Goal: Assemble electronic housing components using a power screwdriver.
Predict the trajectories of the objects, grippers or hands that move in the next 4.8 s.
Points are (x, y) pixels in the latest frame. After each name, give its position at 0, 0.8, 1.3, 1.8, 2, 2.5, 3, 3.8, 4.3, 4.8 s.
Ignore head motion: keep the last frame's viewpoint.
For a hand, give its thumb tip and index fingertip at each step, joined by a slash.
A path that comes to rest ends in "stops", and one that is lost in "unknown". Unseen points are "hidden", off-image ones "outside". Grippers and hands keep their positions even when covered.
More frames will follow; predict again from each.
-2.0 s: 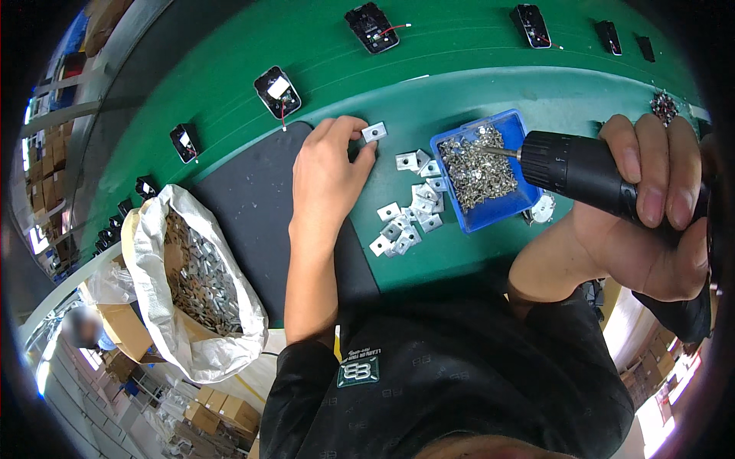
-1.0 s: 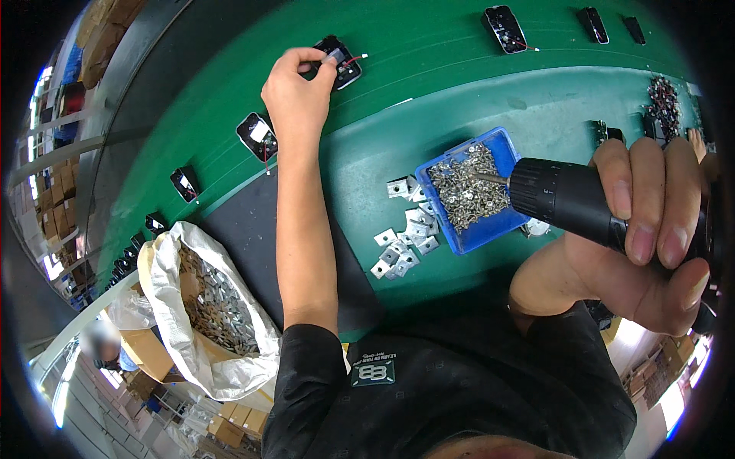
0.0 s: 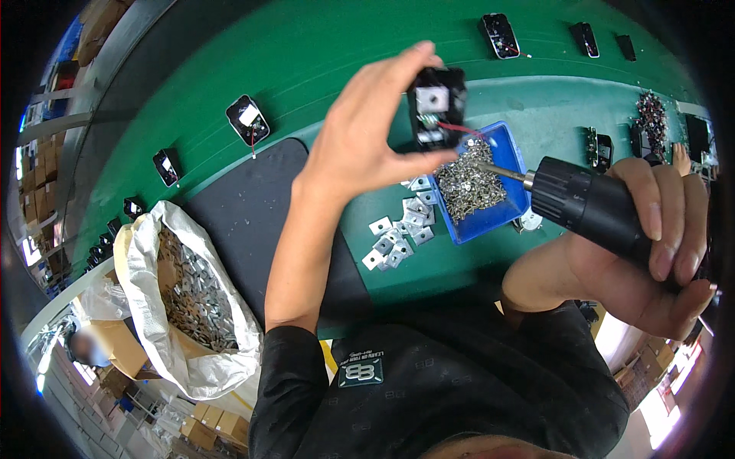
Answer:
black power screwdriver: (609, 215) (609, 210) (606, 199) (605, 200) (603, 199) (603, 221) (662, 212) (674, 107) (690, 111) (685, 206)
black housing with red wire: (438, 110) (479, 160) (476, 157) (476, 158) (474, 158) (486, 186) (338, 68) (287, 94) stops
square metal plate: (433, 100) (474, 149) (475, 146) (475, 147) (474, 146) (485, 173) (334, 65) hidden hidden (285, 92)
left hand: (444, 152)/(430, 45) (480, 207)/(489, 90) (476, 204)/(489, 92) (476, 207)/(490, 93) (475, 206)/(487, 93) (478, 228)/(500, 129) (366, 91)/(335, 39) (445, 178)/(449, 159) (411, 150)/(416, 134) (483, 227)/(478, 221)
right hand: (674, 335)/(690, 289) (686, 305)/(682, 287) (683, 294)/(682, 271) (682, 291)/(689, 259) (680, 295)/(688, 261) (666, 322)/(681, 297) (670, 204)/(684, 170) (672, 154)/(656, 107) (677, 187)/(657, 136) (693, 183)/(689, 128)

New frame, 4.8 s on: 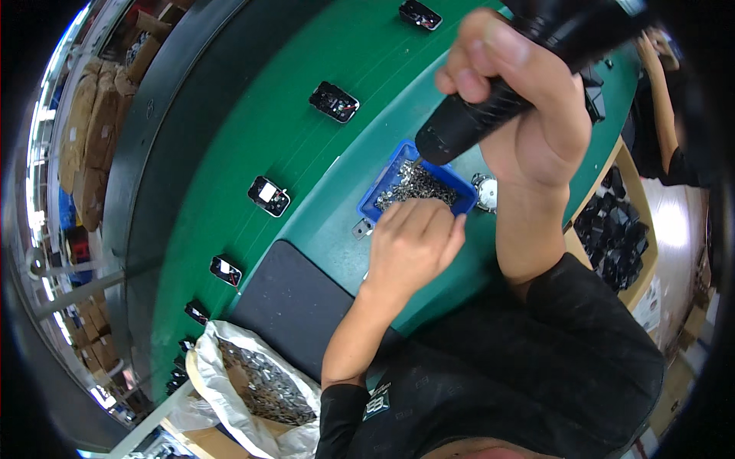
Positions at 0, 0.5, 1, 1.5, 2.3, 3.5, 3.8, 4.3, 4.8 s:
black power screwdriver: (534, 69) (569, 46) (545, 47) (507, 56) (502, 58) (527, 54) (544, 61) (565, 132) (535, 155)
small silver screw: hidden hidden hidden (404, 180) (402, 177) (410, 174) (420, 169) (407, 186) (399, 187)
left hand: (453, 222)/(445, 220) (440, 212)/(440, 207) (462, 207)/(452, 197) (409, 188)/(391, 187) (405, 184)/(389, 180) (411, 185)/(400, 176) (410, 180)/(400, 175) (411, 197)/(386, 193) (403, 194)/(381, 191)
right hand: (516, 42)/(469, 6) (526, 65)/outside (499, 72)/(483, 2) (451, 85)/(434, 27) (454, 81)/(440, 23) (492, 68)/(470, 6) (538, 53)/outside (663, 135)/(625, 24) (660, 205)/(646, 73)

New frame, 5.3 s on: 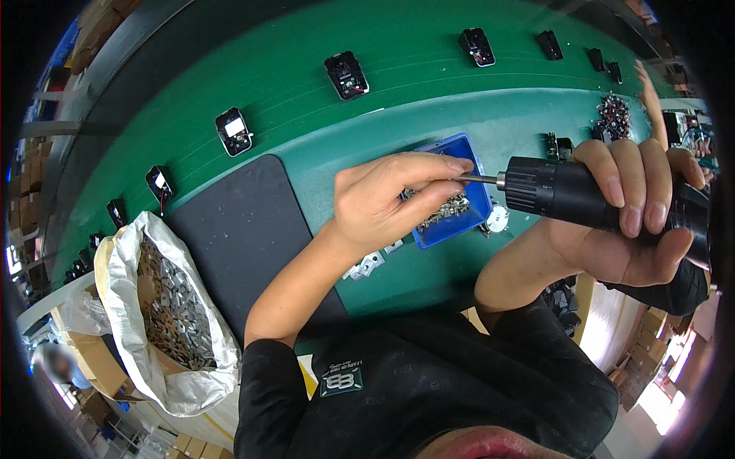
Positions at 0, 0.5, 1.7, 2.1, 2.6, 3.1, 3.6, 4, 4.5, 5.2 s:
black power screwdriver: (603, 201) (594, 193) (576, 171) (574, 161) (568, 159) (565, 167) (556, 169) (546, 168) (551, 196) (563, 195)
black housing with red wire: (346, 76) (346, 76) (346, 76) (346, 76) (346, 76) (371, 133) (416, 166) (417, 167) (423, 163) (297, 107)
square metal plate: hidden hidden (319, 118) (316, 85) (313, 83) (365, 124) (409, 155) (411, 157) (419, 153) (297, 104)
small silver screw: (456, 177) hidden (450, 161) (449, 151) (447, 149) (432, 146) (411, 149) (409, 152) hidden hidden
left hand: (449, 187)/(445, 168) (447, 181)/(454, 153) (318, 130)/(308, 123) (317, 87)/(308, 83) (315, 112)/(293, 59) (375, 165)/(361, 84) (414, 206)/(418, 106) (417, 201)/(420, 116) (414, 193)/(424, 114) (371, 190)/(365, 170)
right hand: (674, 267)/(694, 185) (671, 259)/(688, 170) (659, 221)/(660, 134) (651, 207)/(652, 124) (648, 203)/(650, 121) (651, 217)/(661, 142) (635, 220)/(656, 145) (627, 213)/(653, 155) (633, 269)/(646, 244) (590, 212)/(614, 152)

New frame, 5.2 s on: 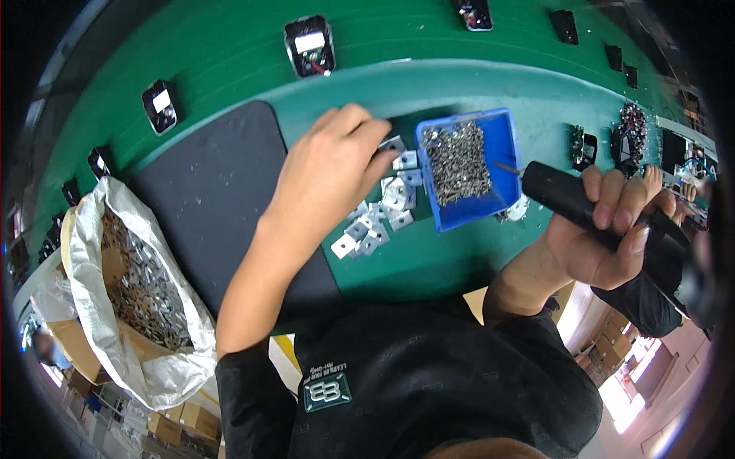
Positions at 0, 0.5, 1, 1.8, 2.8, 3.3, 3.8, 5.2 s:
black power screwdriver: (614, 218) (615, 230) (626, 243) (616, 248) (583, 216) (574, 223) (588, 252) (579, 260)
square metal plate: (393, 146) (395, 143) outside (450, 2) (346, 144) stops
small silver screw: hidden hidden hidden hidden hidden (393, 185) (462, 193) (457, 204)
left hand: (385, 156)/(382, 131) (376, 157)/(372, 141) (456, 1)/outside (449, 3)/outside (378, 194)/(390, 173) (407, 215)/(409, 194) (445, 205)/(451, 181) (441, 210)/(448, 198)
right hand: (638, 248)/(670, 195) (612, 251)/(649, 206) (602, 274)/(642, 215) (569, 286)/(622, 225) (592, 222)/(630, 163) (586, 232)/(628, 178) (623, 322)/(659, 268) (620, 337)/(659, 279)

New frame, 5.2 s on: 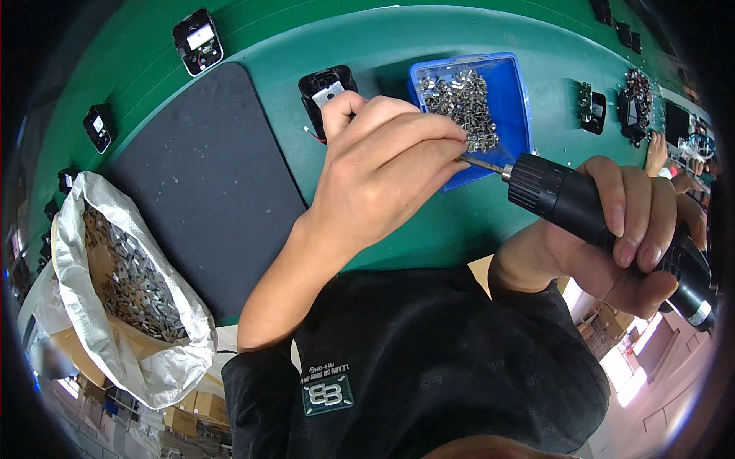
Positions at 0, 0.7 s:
black power screwdriver: (609, 220) (563, 171)
small silver screw: (462, 157) (373, 128)
left hand: (443, 166)/(451, 150) (348, 162)/(338, 61)
right hand: (654, 313)/(693, 248) (639, 252)/(680, 188)

